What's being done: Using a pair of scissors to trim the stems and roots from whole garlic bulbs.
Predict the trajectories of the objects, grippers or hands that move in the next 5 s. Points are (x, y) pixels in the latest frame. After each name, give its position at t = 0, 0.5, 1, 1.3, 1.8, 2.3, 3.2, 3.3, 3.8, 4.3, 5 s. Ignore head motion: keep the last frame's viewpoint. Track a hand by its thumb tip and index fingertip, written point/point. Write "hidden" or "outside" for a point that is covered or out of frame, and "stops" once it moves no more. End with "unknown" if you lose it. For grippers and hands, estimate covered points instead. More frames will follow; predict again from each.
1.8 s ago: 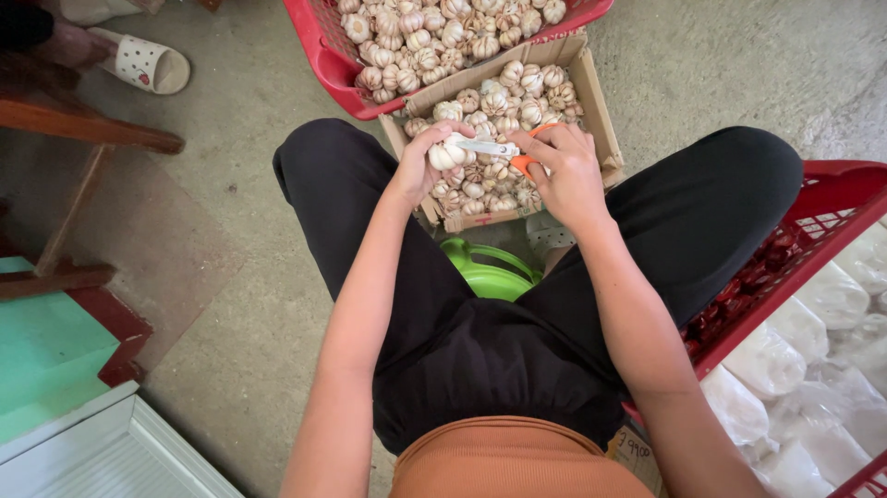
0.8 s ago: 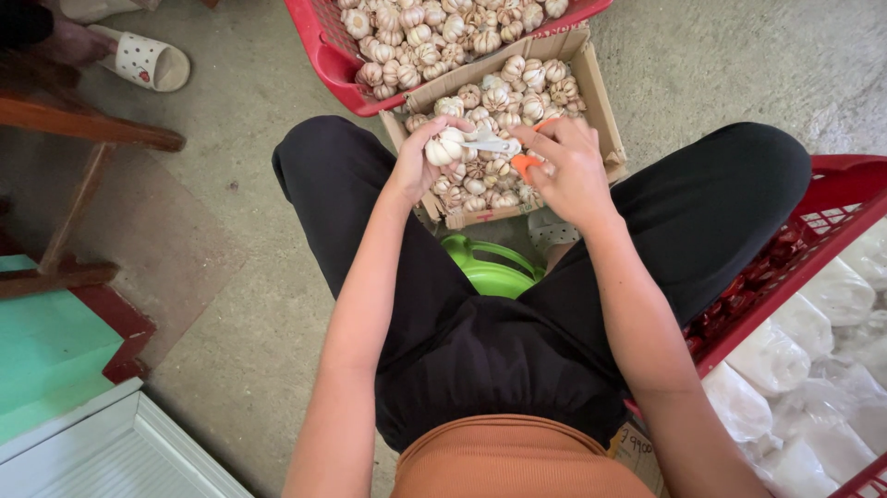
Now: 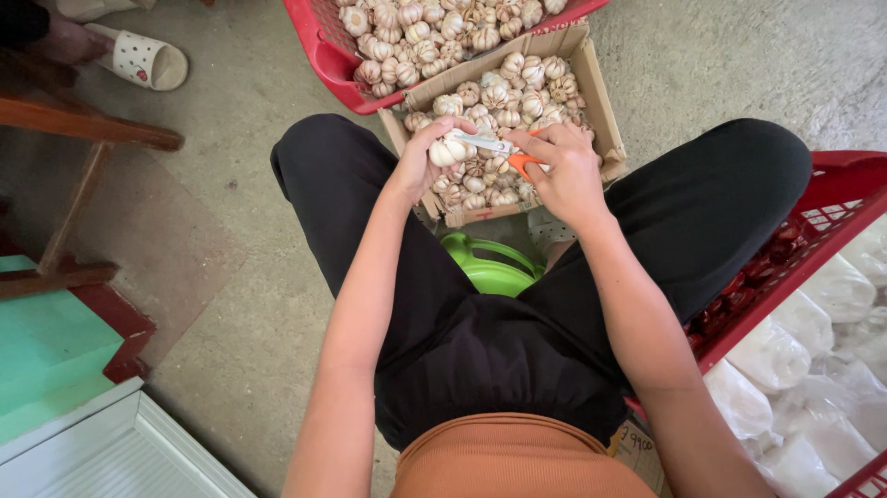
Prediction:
orange-handled scissors: (507, 148) (516, 142) (512, 148) (510, 150) (512, 151) (516, 145) (520, 146) (521, 147) (519, 145) (530, 135) (520, 148)
white garlic bulb: (449, 148) (451, 150) (452, 151) (455, 154) (458, 154) (461, 155) (460, 133) (460, 133) (467, 138) (470, 144) (464, 139)
left hand: (445, 120)/(470, 130) (445, 121)/(469, 131) (446, 122)/(471, 132) (450, 124)/(473, 132) (454, 123)/(476, 135) (458, 128)/(476, 130) (459, 137)/(461, 115) (465, 138)/(463, 121) (465, 139)/(471, 130) (466, 146)/(476, 134) (465, 139)/(469, 130)
right hand: (521, 165)/(509, 136) (534, 163)/(520, 130) (528, 170)/(514, 139) (526, 171)/(513, 140) (532, 172)/(515, 141) (532, 166)/(521, 136) (537, 174)/(523, 133) (536, 173)/(522, 134) (535, 169)/(521, 134) (546, 159)/(539, 133) (533, 169)/(521, 138)

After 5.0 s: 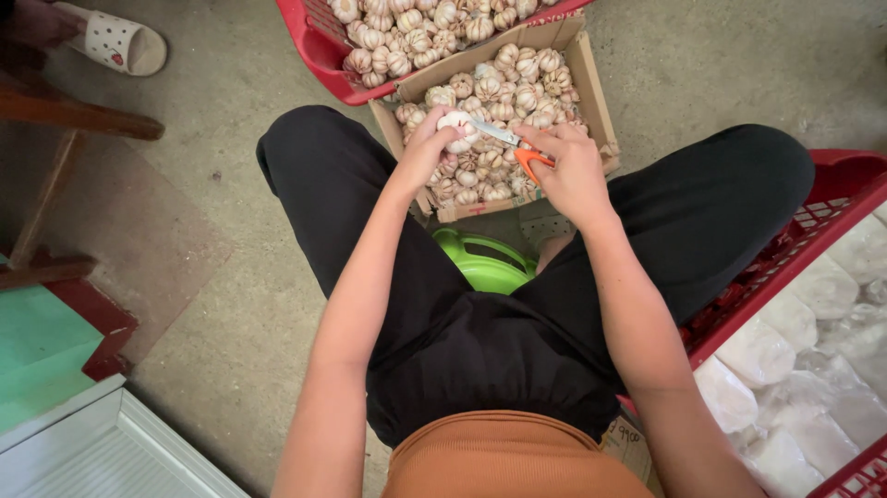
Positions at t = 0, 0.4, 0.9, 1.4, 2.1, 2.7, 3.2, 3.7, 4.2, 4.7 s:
white garlic bulb: (459, 130) (460, 130) (458, 130) (458, 134) (449, 131) (457, 119) (449, 134) (433, 140) (402, 139) (401, 140)
left hand: (459, 130)/(464, 121) (460, 132)/(464, 124) (458, 131)/(463, 122) (461, 133)/(465, 125) (452, 132)/(454, 121) (455, 130)/(458, 117) (451, 136)/(452, 125) (426, 142)/(431, 118) (404, 138)/(406, 120) (405, 142)/(405, 124)

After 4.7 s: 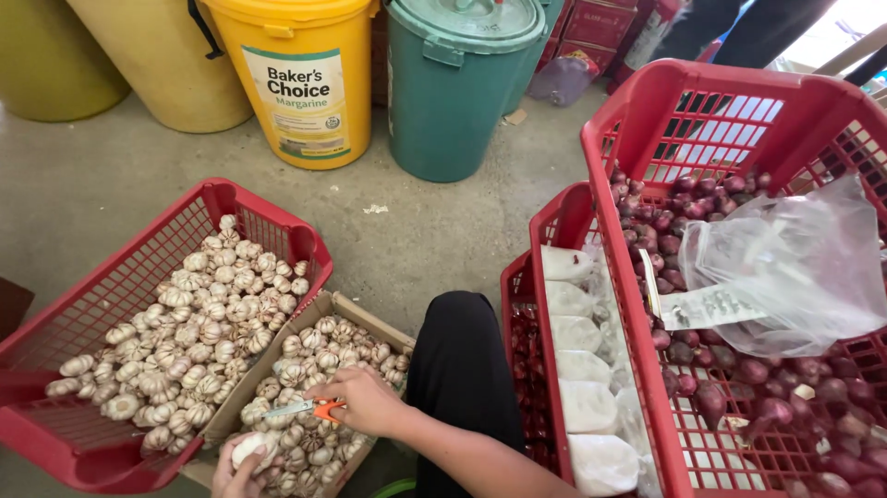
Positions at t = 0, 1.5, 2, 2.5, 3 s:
white garlic bulb: (255, 450) (234, 460) stops
left hand: (260, 449)/(253, 433) (236, 449)/(231, 442) (236, 443)/(229, 440) (235, 438)/(229, 439) (227, 440)/(227, 440)

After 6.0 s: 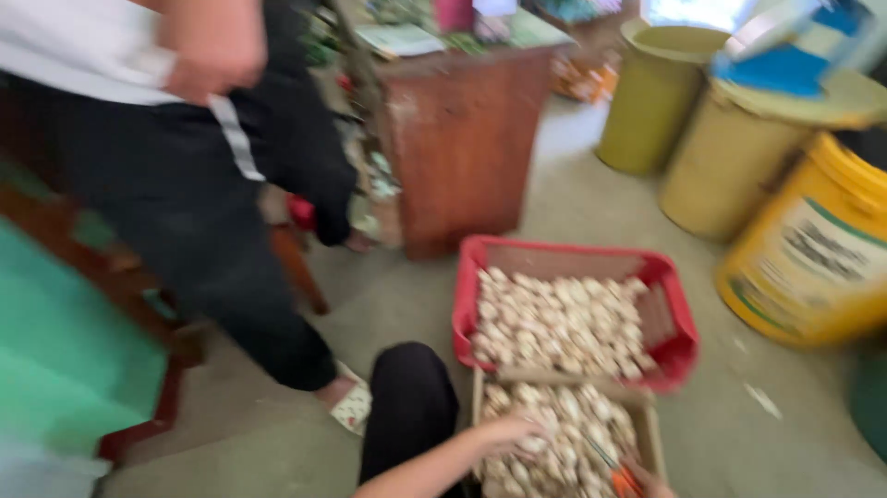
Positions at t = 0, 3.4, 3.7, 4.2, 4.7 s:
orange-handled scissors: (618, 472) (562, 460) (562, 461) (562, 462) (602, 437)
white garlic bulb: (529, 439) hidden (501, 433) (510, 437) (538, 384)
right hand: (624, 493)/(624, 470) (565, 480)/(572, 464) (569, 482)/(574, 463) (568, 483)/(571, 468) (594, 452)/(610, 432)

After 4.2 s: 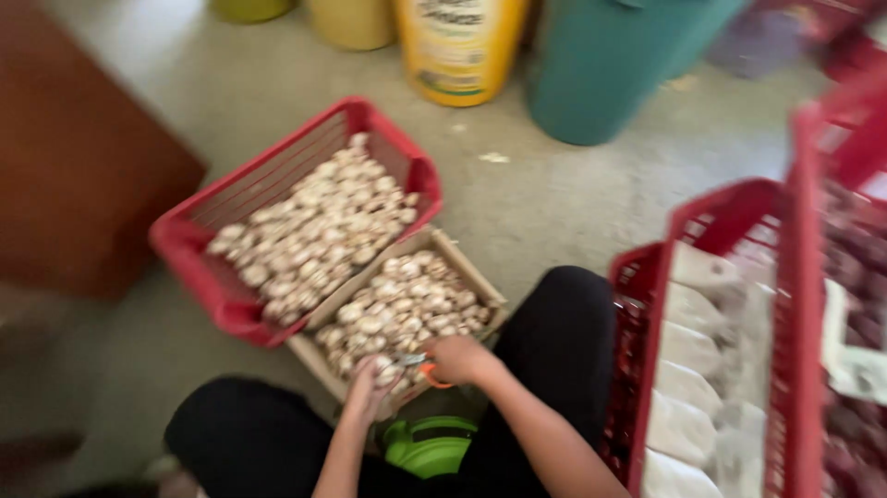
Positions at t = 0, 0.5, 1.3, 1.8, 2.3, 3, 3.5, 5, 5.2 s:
orange-handled scissors: (421, 361) (426, 327) (403, 335) (407, 327) (401, 332) (403, 332) (410, 333) (478, 284) (470, 293)
white garlic bulb: (381, 369) (354, 326) (359, 326) (359, 327) (359, 324) (359, 323) (366, 325) hidden (276, 339)
left hand: (377, 362)/(382, 355) (366, 338)/(352, 311) (374, 335)/(354, 317) (372, 335)/(352, 317) (367, 331)/(353, 313) (372, 331)/(355, 315) (376, 330)/(359, 313) (160, 411)/(112, 394) (300, 340)/(273, 323)
right hand: (434, 372)/(431, 358) (427, 345)/(429, 317) (418, 349)/(406, 324) (417, 344)/(412, 320) (417, 347)/(403, 320) (416, 345)/(405, 323) (426, 343)/(414, 322) (475, 299)/(477, 278) (466, 306)/(470, 285)

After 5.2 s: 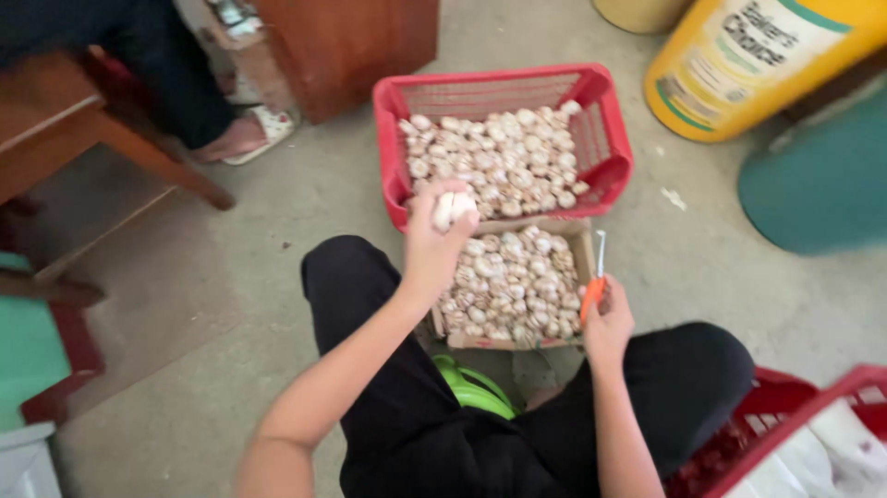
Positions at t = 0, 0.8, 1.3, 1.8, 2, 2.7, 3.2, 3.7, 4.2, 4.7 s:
orange-handled scissors: (597, 281) (512, 278) (513, 277) (511, 279) (513, 280) (514, 278) (531, 278) (513, 281) (522, 279) (524, 278)
white garlic bulb: (453, 210) (474, 254) stops
left hand: (470, 224)/(461, 196) (481, 266)/(477, 243) (480, 262)/(475, 245) (478, 260)/(474, 245) (474, 260)/(474, 244) (484, 266)/(476, 245) (477, 263)/(475, 241) (484, 260)/(476, 243) (483, 260)/(479, 246) (483, 259)/(481, 252)
right hand: (585, 289)/(600, 274) (516, 299)/(521, 273) (518, 297)/(519, 267) (515, 296)/(518, 269) (518, 297)/(516, 270) (520, 295)/(521, 270) (531, 291)/(537, 270) (519, 300)/(520, 271) (525, 296)/(527, 268) (529, 295)/(529, 268)

